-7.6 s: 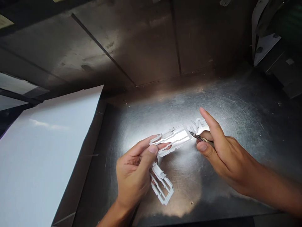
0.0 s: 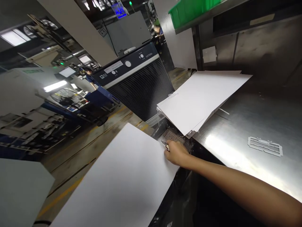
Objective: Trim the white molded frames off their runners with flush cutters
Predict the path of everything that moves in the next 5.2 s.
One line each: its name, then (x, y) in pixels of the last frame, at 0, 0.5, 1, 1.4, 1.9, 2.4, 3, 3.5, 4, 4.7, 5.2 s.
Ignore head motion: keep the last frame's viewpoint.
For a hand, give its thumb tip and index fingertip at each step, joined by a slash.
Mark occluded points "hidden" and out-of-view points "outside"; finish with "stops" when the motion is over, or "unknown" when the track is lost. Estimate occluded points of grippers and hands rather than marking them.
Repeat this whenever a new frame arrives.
flush cutters: (166, 145) (175, 141) (175, 141) (176, 142) (177, 140) (176, 146) (177, 146) (177, 149) (177, 147) (154, 178) (150, 186)
large white paper sheet: (120, 186) (143, 179) (149, 172) (154, 168) (159, 163) (159, 164) (160, 170) (160, 170) (160, 172) (161, 163) (164, 162)
right hand: (165, 151)/(168, 149) (176, 147)/(179, 143) unknown

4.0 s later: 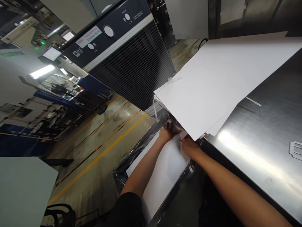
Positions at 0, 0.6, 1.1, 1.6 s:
flush cutters: (181, 141) (156, 179) (152, 188) hidden
large white paper sheet: (163, 170) (164, 160) (166, 158) (191, 170)
left hand: (175, 132)/(172, 124) (143, 182)/(136, 175) (145, 177)/(138, 171) (287, 191)/(287, 180)
right hand: (179, 147)/(182, 142) (163, 179)/(163, 176) (151, 199)/(154, 191) unknown

